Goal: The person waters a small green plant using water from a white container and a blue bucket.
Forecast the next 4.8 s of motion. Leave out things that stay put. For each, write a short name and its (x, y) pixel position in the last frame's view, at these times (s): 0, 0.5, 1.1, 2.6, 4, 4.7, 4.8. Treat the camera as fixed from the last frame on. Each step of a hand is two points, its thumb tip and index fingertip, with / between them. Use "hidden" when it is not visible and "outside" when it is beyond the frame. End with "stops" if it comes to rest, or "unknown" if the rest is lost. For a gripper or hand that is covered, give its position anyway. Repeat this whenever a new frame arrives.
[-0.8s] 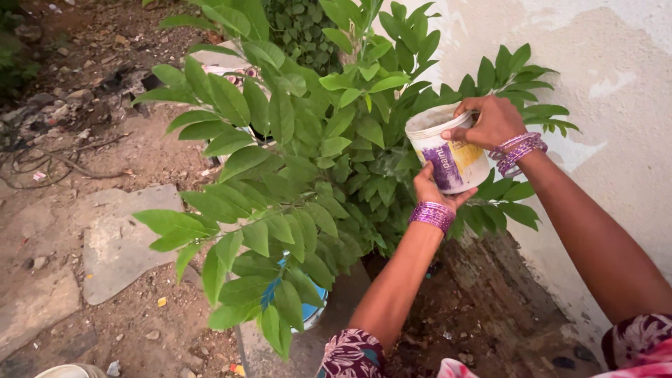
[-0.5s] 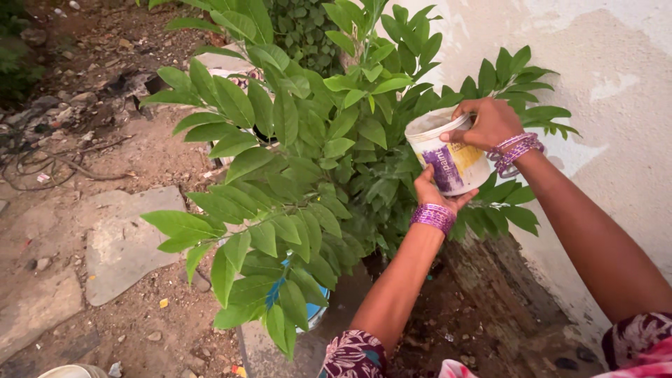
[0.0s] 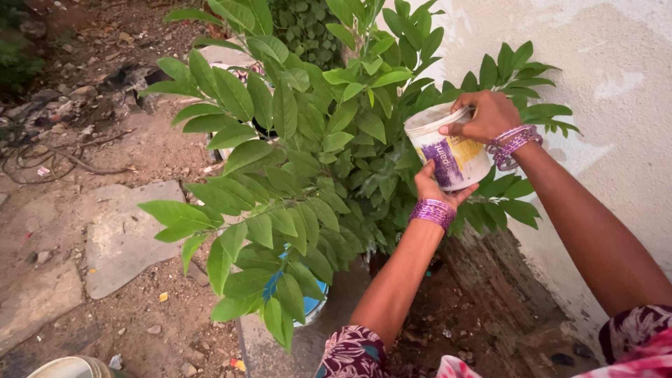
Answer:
right hand: (442, 135)/(456, 114) (441, 135)/(453, 112) (437, 136)/(450, 113) (429, 133)/(443, 109) stops

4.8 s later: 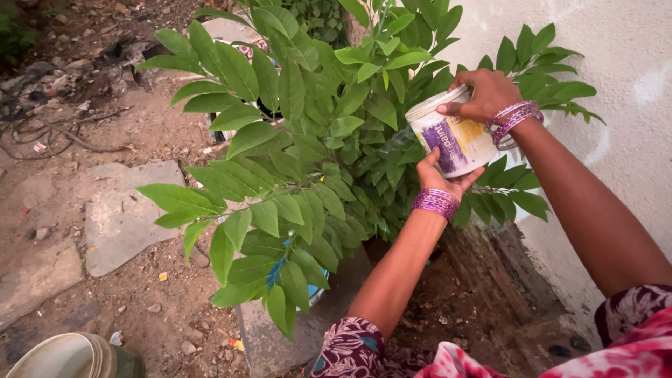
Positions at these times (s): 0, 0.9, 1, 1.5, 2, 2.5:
white paint container with purple and yellow label: (453, 133) (452, 131) (451, 132) (449, 132) (445, 132) (437, 132)
right hand: (440, 114)/(455, 91) (438, 113)/(452, 87) (438, 113)/(453, 88) (436, 113)/(451, 89) (431, 113)/(446, 89) (422, 113)/(435, 89)

